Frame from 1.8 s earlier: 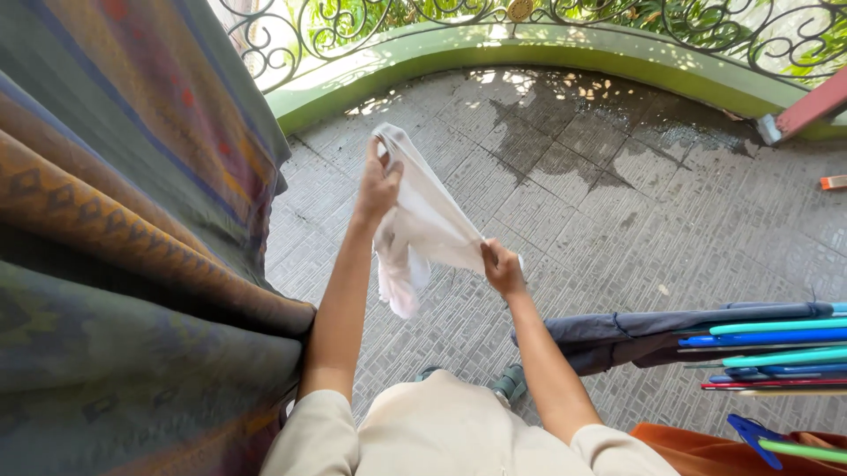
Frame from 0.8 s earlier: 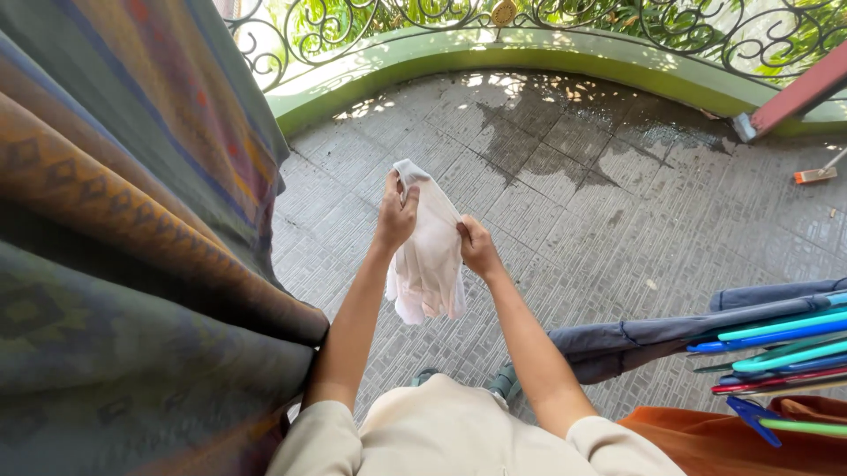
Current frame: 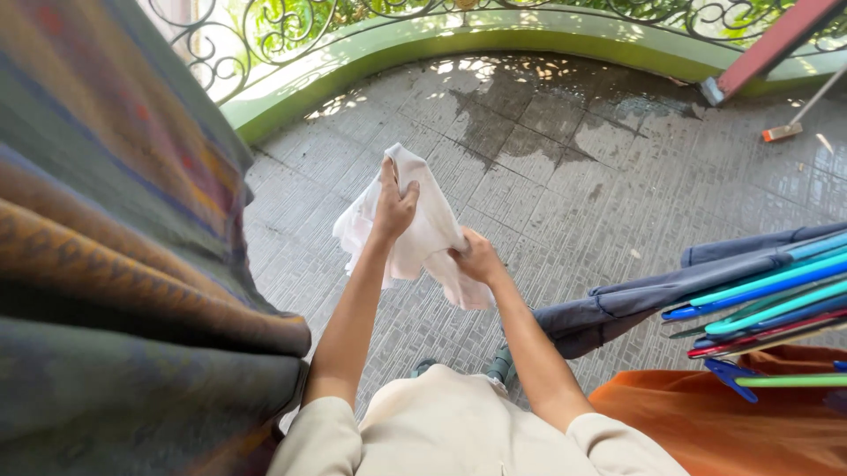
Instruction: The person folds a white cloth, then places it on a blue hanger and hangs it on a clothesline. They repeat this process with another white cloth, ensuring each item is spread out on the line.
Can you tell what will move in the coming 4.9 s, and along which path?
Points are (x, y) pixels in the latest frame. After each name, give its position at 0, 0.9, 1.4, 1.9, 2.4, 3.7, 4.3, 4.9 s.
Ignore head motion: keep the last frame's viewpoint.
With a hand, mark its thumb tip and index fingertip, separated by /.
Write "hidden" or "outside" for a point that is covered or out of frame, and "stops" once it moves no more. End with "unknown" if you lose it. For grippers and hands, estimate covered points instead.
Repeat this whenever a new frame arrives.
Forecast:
white cloth garment: (421, 235) (464, 255) (461, 227) (504, 261) (513, 264) outside outside outside
left hand: (414, 184)/(391, 153) (481, 193)/(478, 158) (482, 175)/(480, 136) (525, 217)/(526, 174) (524, 217)/(517, 173) outside/(548, 444) outside outside
right hand: (446, 250)/(453, 236) (461, 245)/(488, 206) (499, 272)/(495, 258) (522, 277)/(521, 274) (520, 291)/(519, 296) outside outside outside

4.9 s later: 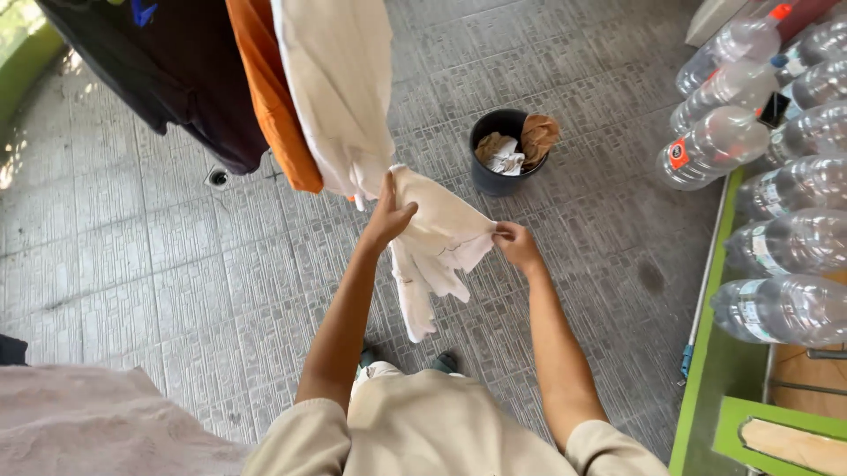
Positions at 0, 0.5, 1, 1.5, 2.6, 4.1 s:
white cloth garment: (435, 241) (482, 223) (470, 182) (504, 164) (536, 152) (356, 216)
left hand: (421, 206)/(392, 168) (491, 193)/(514, 182) (473, 128)/(483, 124) (510, 109)/(506, 113) (491, 98)/(466, 115) (269, 222)/(266, 221)
right hand: (492, 234)/(490, 226) (508, 201)/(524, 158) (507, 151)/(506, 148) (509, 134)/(508, 116) (568, 83)/(571, 84) (349, 148)/(332, 152)

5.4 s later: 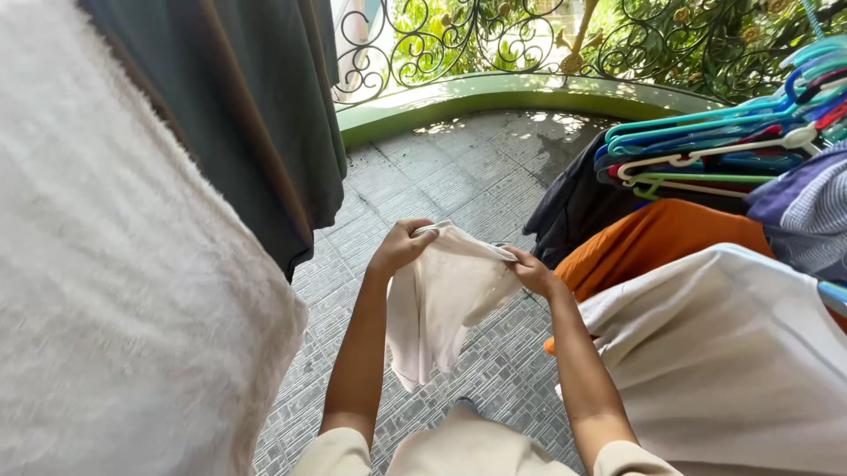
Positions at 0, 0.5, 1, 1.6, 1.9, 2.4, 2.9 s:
white cloth garment: (443, 294) (472, 228) (468, 207) (486, 172) (478, 154) (462, 147) (462, 114)
left hand: (436, 235)/(443, 232) (439, 202)/(462, 177) (478, 174)/(485, 150) (465, 168)/(467, 158) (481, 143)/(477, 131) (464, 121)/(475, 112) (439, 89)/(452, 79)
right hand: (503, 263)/(491, 256) (521, 204)/(504, 198) (510, 164)/(496, 160) (538, 129)/(530, 120) (539, 141)/(536, 119) (492, 115)/(487, 108) (484, 91)/(480, 87)

